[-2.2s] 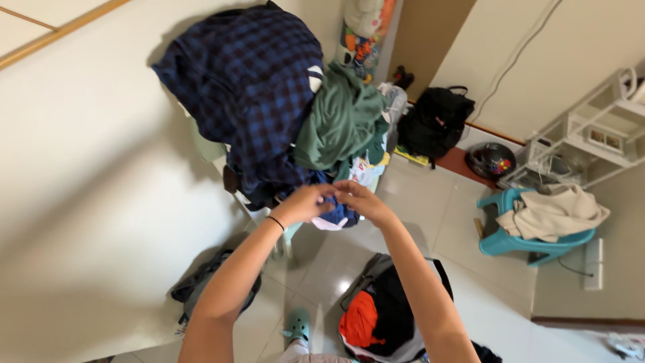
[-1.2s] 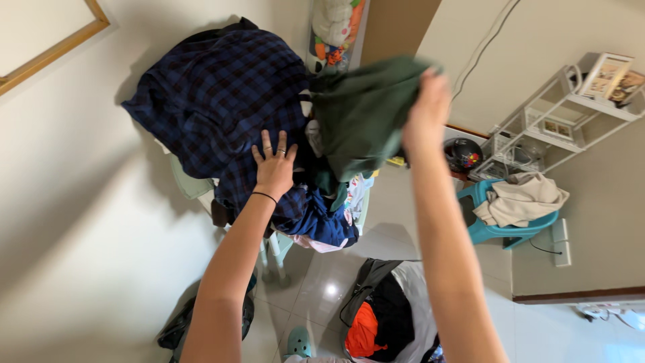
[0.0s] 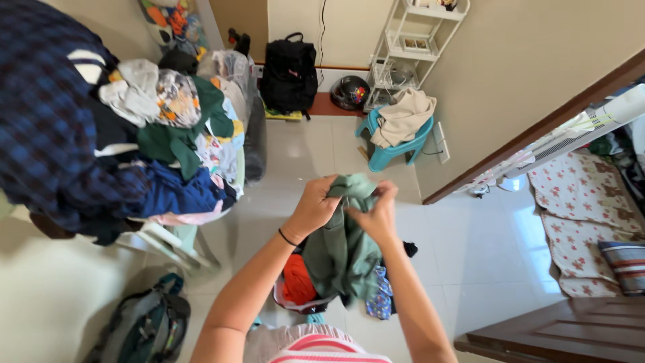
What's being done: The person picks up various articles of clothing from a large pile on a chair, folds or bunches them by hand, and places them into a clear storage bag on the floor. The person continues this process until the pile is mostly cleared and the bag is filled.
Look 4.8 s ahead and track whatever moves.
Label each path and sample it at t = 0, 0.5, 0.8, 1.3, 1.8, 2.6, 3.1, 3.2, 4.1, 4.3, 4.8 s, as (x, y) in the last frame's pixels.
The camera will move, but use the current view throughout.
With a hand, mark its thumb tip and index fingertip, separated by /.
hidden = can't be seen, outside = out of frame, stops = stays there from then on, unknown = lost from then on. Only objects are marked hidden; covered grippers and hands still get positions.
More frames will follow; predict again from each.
sage green garment: (343, 242) (319, 229) (323, 215) (339, 229) (327, 203) (334, 171) (311, 243) (309, 244) (313, 214) (317, 232) (330, 249)
left hand: (343, 190)/(349, 185) (262, 210)/(266, 198) (219, 188)/(221, 176) (239, 214)/(241, 204) (229, 190)/(237, 173) (297, 243)/(286, 227) (301, 187)/(309, 194) (307, 189)/(312, 200) (310, 231)/(303, 226) (312, 226)/(310, 221) (347, 212)/(344, 211)
right hand: (347, 209)/(374, 184) (384, 235)/(390, 234) (440, 194)/(446, 194) (441, 189)/(445, 183) (430, 183)/(433, 169) (365, 107)/(365, 101) (337, 207)/(333, 203) (323, 217)/(320, 216) (332, 177)/(330, 175) (354, 173)/(354, 171) (339, 226)/(340, 216)

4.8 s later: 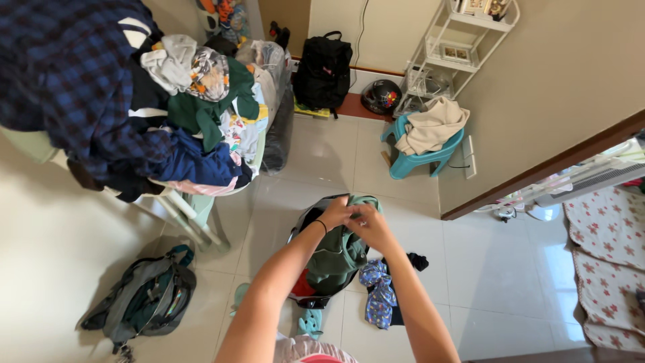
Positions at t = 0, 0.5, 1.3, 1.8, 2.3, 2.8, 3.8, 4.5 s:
sage green garment: (339, 247) (315, 243) stops
light grey sock: (173, 58) (173, 58) (137, 4) (203, 90) (214, 112) (232, 175) (290, 190) (309, 233)
light grey sock: (161, 73) (161, 73) (161, 73) (161, 73) (187, 72) (235, 142) (292, 180) (310, 232)
orange and grey patterned garment: (208, 75) (208, 75) (208, 75) (208, 75) (208, 75) (208, 75) (215, 70) (246, 64)
left hand: (360, 212)/(357, 210) (307, 196)/(306, 188) (183, 59)/(186, 53) (228, 94)/(236, 81) (194, 79)/(186, 68) (233, 121)/(241, 128) (219, 84)/(197, 60) (238, 38)/(244, 47)
right hand: (348, 222)/(350, 213) (318, 210)/(321, 203) (241, 169)/(242, 161) (249, 111)/(252, 97) (248, 142)/(245, 128) (255, 166)/(254, 160) (300, 193)/(302, 186) (319, 222)/(321, 221)

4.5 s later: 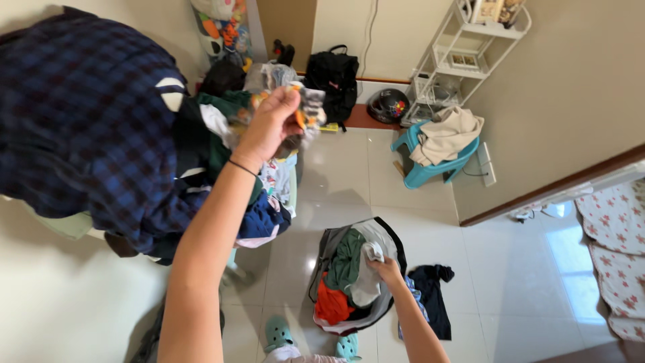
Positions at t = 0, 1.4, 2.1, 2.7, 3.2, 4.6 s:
light grey sock: (367, 276) (350, 286) (336, 315) stops
light grey sock: (364, 272) (347, 291) (327, 313) stops
orange and grey patterned garment: (290, 116) (367, 229) (394, 265) (386, 265) (386, 253) (372, 269)
dark green garment with white lining: (224, 136) (224, 136) (224, 136) (224, 136) (224, 136) (243, 132)
left hand: (290, 97)/(296, 104) (375, 204)/(372, 206) (406, 232)/(419, 220) (419, 229)/(424, 223) (396, 217)/(396, 210) (235, 162)/(229, 158)
right hand: (365, 257)/(366, 254) (366, 277)/(368, 271) (407, 247)/(413, 226) (392, 257)/(403, 241) (414, 269)/(414, 268) (325, 207)/(321, 202)

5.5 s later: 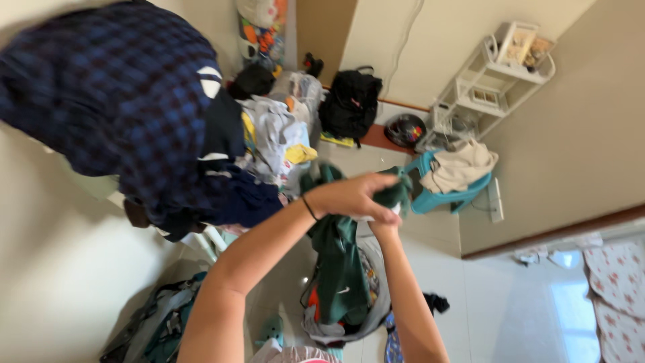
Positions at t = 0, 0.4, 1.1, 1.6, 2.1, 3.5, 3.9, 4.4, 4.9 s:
dark green garment with white lining: (343, 237) (371, 249) (388, 256) (357, 281) stops
light grey garment: (267, 133) (267, 133) (267, 133) (267, 133) (267, 133) (348, 193) (358, 233) (359, 255) (348, 272)
left hand: (393, 222)/(399, 208) (342, 174)/(345, 168) (397, 228)/(402, 224) (352, 254)/(348, 245) (266, 166)/(260, 158) (342, 144)/(349, 155) (387, 215)/(384, 199) (371, 243)/(374, 232) (365, 272)/(367, 258)
right hand: (369, 194)/(374, 182) (402, 247)/(409, 240) (421, 237)/(412, 237) (362, 219)/(357, 217) (279, 169)/(274, 166) (365, 185)/(403, 140) (390, 222)/(403, 195) (378, 258)/(380, 249) (363, 260)/(365, 255)

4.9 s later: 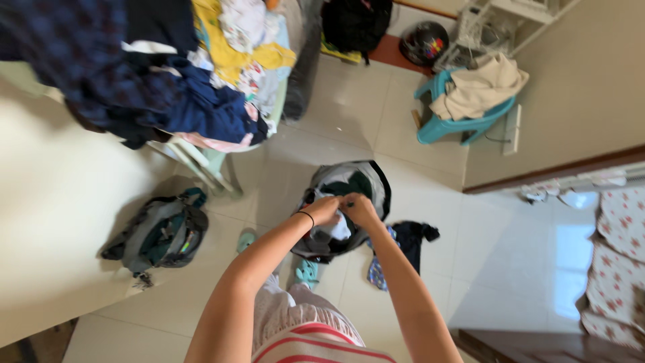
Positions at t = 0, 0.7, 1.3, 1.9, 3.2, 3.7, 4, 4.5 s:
light grey garment: (331, 214) (318, 239) stops
blue plaid Nike shirt: (81, 66) (81, 66) outside (122, 31) (376, 163) (356, 170) (346, 167) (438, 117)
left hand: (339, 218)/(343, 204) (178, 95)/(169, 79) outside (120, 73)/(117, 58) (333, 183)/(336, 181) (372, 137)/(377, 141) (364, 133)/(355, 138) (506, 67)/(504, 40)
right hand: (339, 205)/(343, 201) (210, 101)/(210, 90) (123, 27)/(122, 8) outside (455, 83)/(453, 89) (350, 229)/(401, 188) (382, 178)/(386, 168) (480, 149)/(493, 134)

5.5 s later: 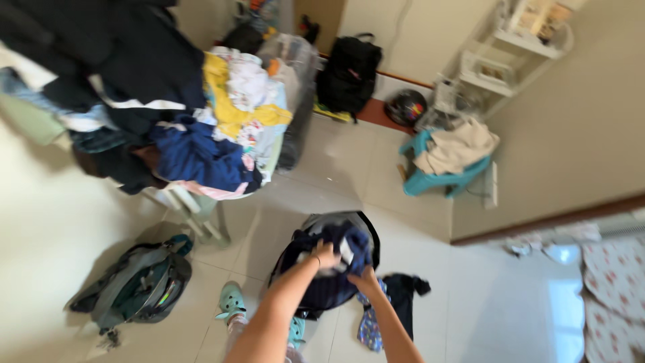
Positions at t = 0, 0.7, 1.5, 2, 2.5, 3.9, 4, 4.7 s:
blue plaid Nike shirt: (331, 264) (315, 271) stops
blue garment with light trim: (202, 156) (202, 156) (189, 160) (186, 155) (272, 182) (390, 308) stops
small navy garment: hidden hidden (203, 139) (256, 150) (371, 221) (452, 297) (449, 302) hidden
left hand: (345, 255)/(333, 241) (220, 173)/(210, 162) (183, 161)/(176, 157) (165, 150)/(162, 145) (276, 165)/(274, 158) (435, 284)/(438, 264) (418, 271)/(420, 252) (252, 207)/(250, 203)
right hand: (340, 265)/(356, 252) (299, 239)/(303, 232) (211, 148)/(208, 125) (273, 144)/(272, 142) (381, 226)/(383, 224) (465, 296)/(473, 295) (462, 289)/(472, 288) (307, 198)/(307, 188)

